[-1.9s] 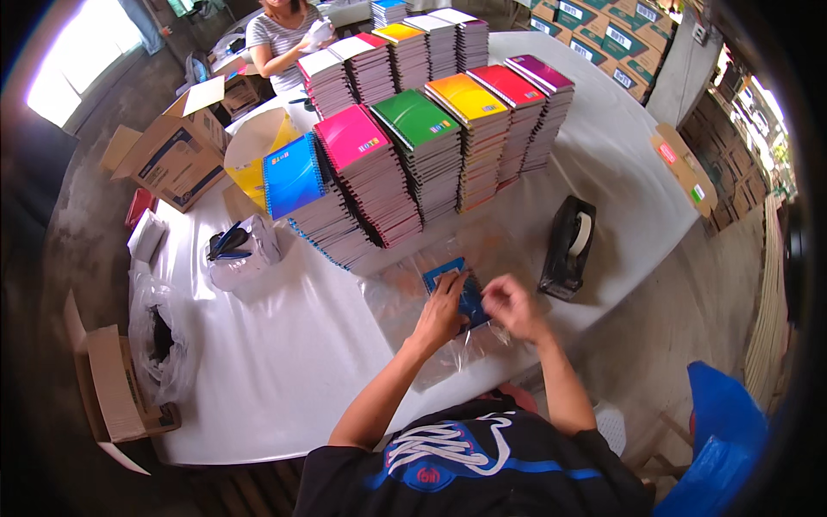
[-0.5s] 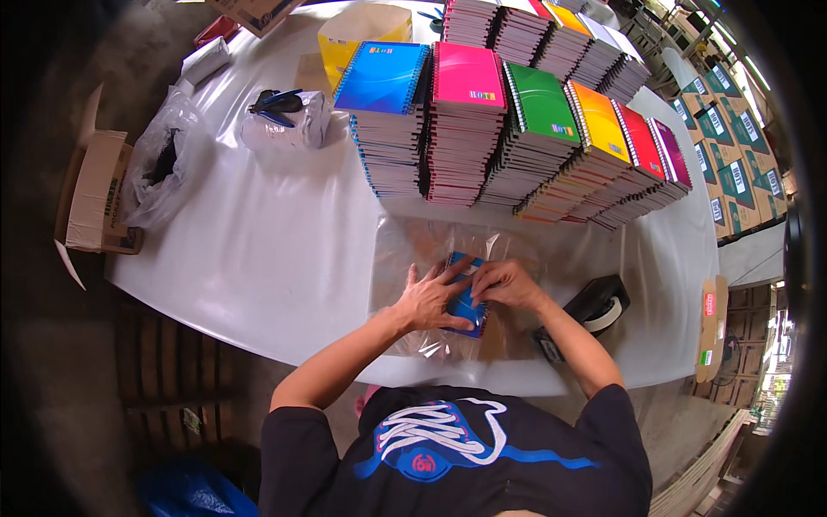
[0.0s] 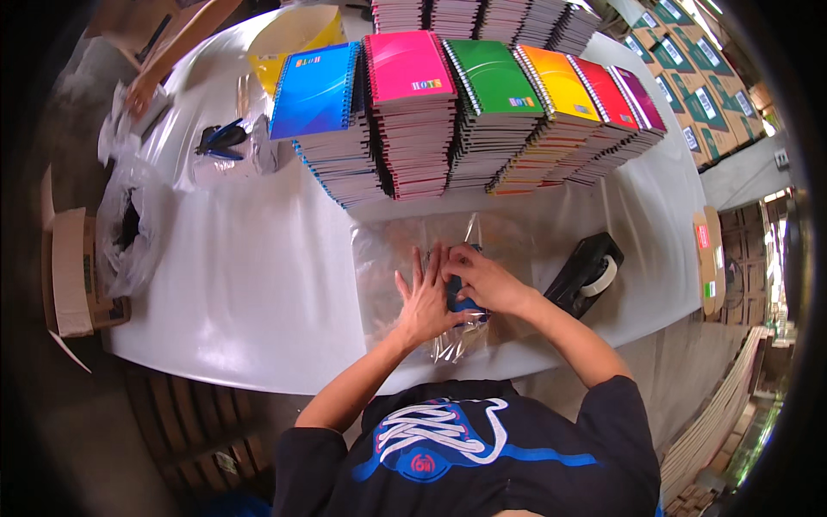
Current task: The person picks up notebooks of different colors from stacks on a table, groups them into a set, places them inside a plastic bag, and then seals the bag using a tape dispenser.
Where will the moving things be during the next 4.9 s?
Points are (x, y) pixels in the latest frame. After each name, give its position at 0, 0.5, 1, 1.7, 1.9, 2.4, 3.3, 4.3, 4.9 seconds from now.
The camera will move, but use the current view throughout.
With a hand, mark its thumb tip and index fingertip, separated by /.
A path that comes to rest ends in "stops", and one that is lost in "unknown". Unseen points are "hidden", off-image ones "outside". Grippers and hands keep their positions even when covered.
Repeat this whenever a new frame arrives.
plastic-wrapped notebook set: (465, 287) (453, 287) (461, 285) (460, 284) (459, 286) (460, 284) (457, 282) (447, 298) (446, 293)
left hand: (476, 314)/(452, 259) (451, 294)/(449, 265) (457, 294)/(459, 261) (457, 295)/(458, 261) (456, 296)/(458, 262) (456, 302)/(456, 262) (463, 319)/(405, 254) (411, 330)/(451, 305) (437, 274)/(449, 250)
right hand: (464, 294)/(443, 276) (466, 300)/(444, 246) (582, 314)/(584, 317) (580, 311)/(575, 308) (582, 326)/(579, 323) (543, 330)/(551, 315) (465, 300)/(483, 256) (467, 328)/(465, 300) (471, 318)/(453, 301)

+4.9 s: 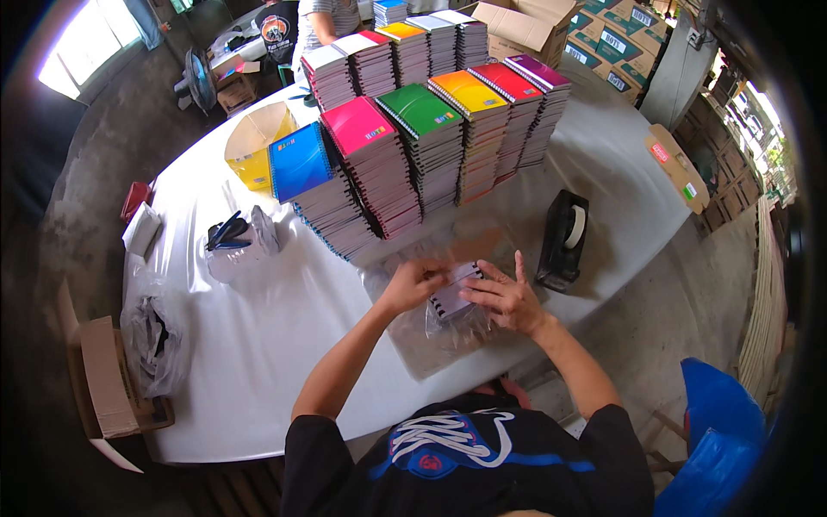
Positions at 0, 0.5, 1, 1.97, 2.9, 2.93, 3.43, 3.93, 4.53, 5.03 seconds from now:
left hand: (442, 279)/(445, 259) (453, 333)/(463, 291) (446, 349)/(469, 297) (427, 345)/(466, 301) (456, 298)/(426, 265) (455, 297)/(427, 267) (430, 241)/(432, 231) (447, 284)/(445, 273) (455, 310)/(458, 287) (461, 310)/(468, 301)
right hand: (486, 308)/(463, 295) (490, 317)/(467, 295) (575, 258)/(570, 265) (455, 292)/(440, 231) (465, 291)/(462, 263) (464, 289)/(461, 259) (463, 287)/(453, 270) (464, 283)/(461, 273) (494, 312)/(479, 304) (573, 254)/(566, 261)

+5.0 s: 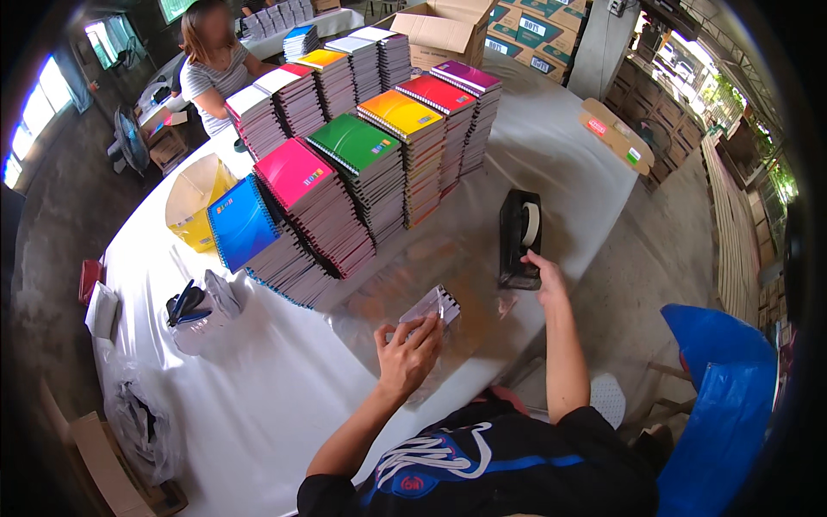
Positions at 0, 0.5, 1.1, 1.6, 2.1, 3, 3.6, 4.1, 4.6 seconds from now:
plastic-wrapped notebook set: (430, 314) (428, 313) (428, 313) (432, 311) (428, 341) (416, 325) (422, 327) (418, 331) (417, 332)
left hand: (433, 336)/(438, 325) (435, 335)/(438, 327) (434, 337)/(424, 312) (448, 334)/(430, 296) (412, 358)/(389, 317) (448, 386)/(372, 344) (459, 380)/(375, 338) (444, 393)/(399, 350) (430, 380)/(424, 331)
right hand: (529, 248)/(523, 257) (536, 295)/(537, 287) (441, 320)/(444, 340) (434, 334)/(443, 347) (438, 345)/(431, 301) (453, 352)/(444, 282) (439, 362)/(431, 306) (459, 342)/(435, 323) (462, 349)/(429, 350)

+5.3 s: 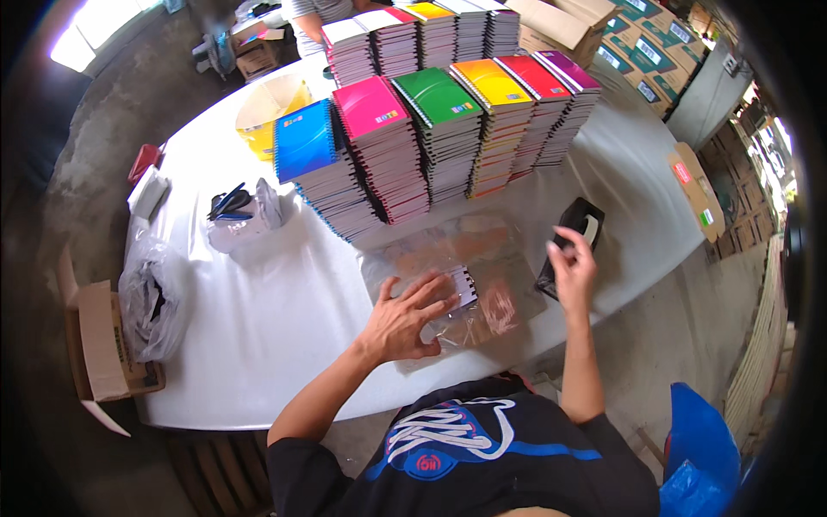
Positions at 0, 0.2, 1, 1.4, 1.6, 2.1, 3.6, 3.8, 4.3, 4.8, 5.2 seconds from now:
left hand: (431, 347)/(456, 299) (423, 352)/(463, 304) (415, 350)/(464, 306) (411, 348)/(466, 301) (417, 349)/(463, 299) (458, 295)/(448, 280) (444, 282)/(436, 269) (441, 277)/(440, 275) (439, 300)/(443, 266) (440, 312)/(449, 298) (445, 314)/(456, 304)
right hand: (550, 250)/(557, 234) (578, 280)/(577, 281) (553, 292)/(551, 280) (486, 277)/(483, 209) (482, 307)/(456, 281) (457, 314)/(462, 264) (450, 290)/(448, 250) (451, 287)/(454, 273) (456, 289)/(452, 278) (490, 324)/(482, 317) (584, 261)/(573, 266)

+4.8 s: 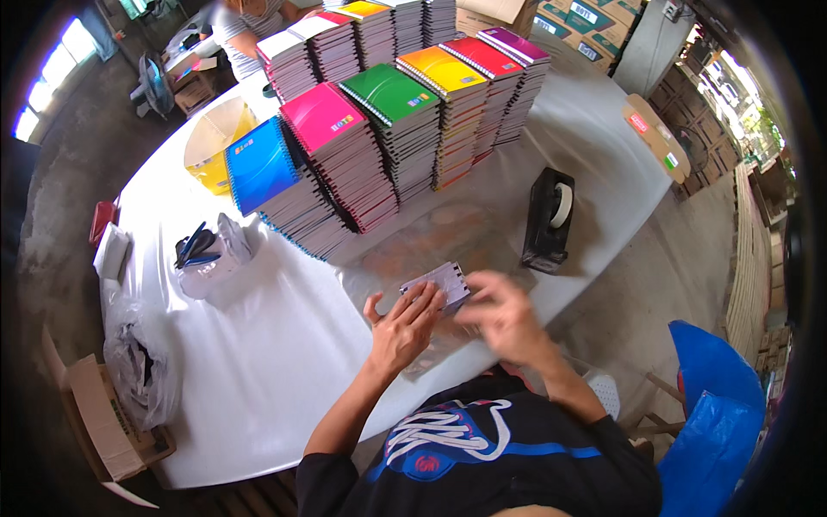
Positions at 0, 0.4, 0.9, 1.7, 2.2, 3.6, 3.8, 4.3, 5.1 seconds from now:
plastic-wrapped notebook set: (435, 290) (444, 288) (440, 290) (443, 295) (482, 298) (616, 189) stops
blue spiral notebook: (261, 164) (261, 164) (261, 164) (261, 164) (261, 164) (261, 164) (264, 152) (349, 310) (345, 249)
left hand: (432, 313)/(439, 297) (438, 314)/(448, 301) (438, 314)/(443, 302) (438, 323)/(436, 290) (501, 364)/(543, 351) outside (321, 405)/(265, 355) (321, 331)/(350, 244) (312, 249)/(351, 209)
right hand: (486, 314)/(477, 309) (562, 229)/(551, 236) (570, 279)/(571, 276) (443, 308)/(445, 334) (532, 313)/(497, 301) (329, 208)/(283, 168) (278, 200)/(245, 182) (342, 177)/(295, 144) (364, 132)/(333, 114)

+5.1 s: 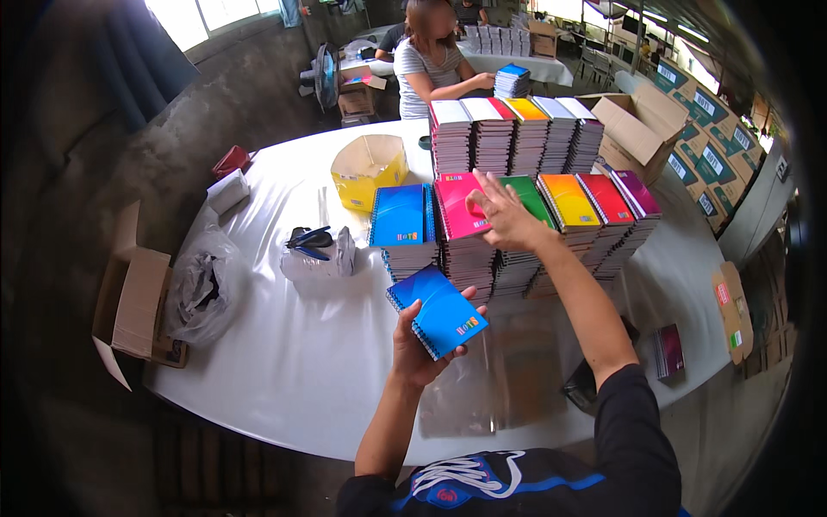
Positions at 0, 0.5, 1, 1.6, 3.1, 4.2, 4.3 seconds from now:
blue spiral notebook: (437, 311) (421, 299) (417, 308) (447, 302) (458, 319) (494, 301) (492, 300)
pink spiral notebook: (461, 204) (474, 195) (467, 212) (484, 190) (471, 307) (507, 288) (507, 288)
green spiral notebook: (527, 198) (527, 198) (527, 198) (527, 198) (509, 300) (541, 284) (539, 283)
green spiral notebook: hidden hidden hidden hidden (501, 351) (536, 328) (536, 329)
yellow spiral notebook: (569, 202) (569, 202) (569, 202) (569, 202) (569, 202) (595, 229) (593, 242)
left hand: (413, 299)/(454, 284) (405, 291)/(438, 270) (411, 303)/(437, 277) (398, 283)/(464, 271) (494, 350)/(505, 339) (519, 310)/(532, 309) (514, 310)/(531, 308)
right hand: (490, 227)/(472, 201) (505, 215)/(467, 200) (500, 226)/(462, 200) (513, 204)/(496, 181) (559, 284)/(554, 223) (613, 251)/(606, 234) (611, 265)/(605, 248)

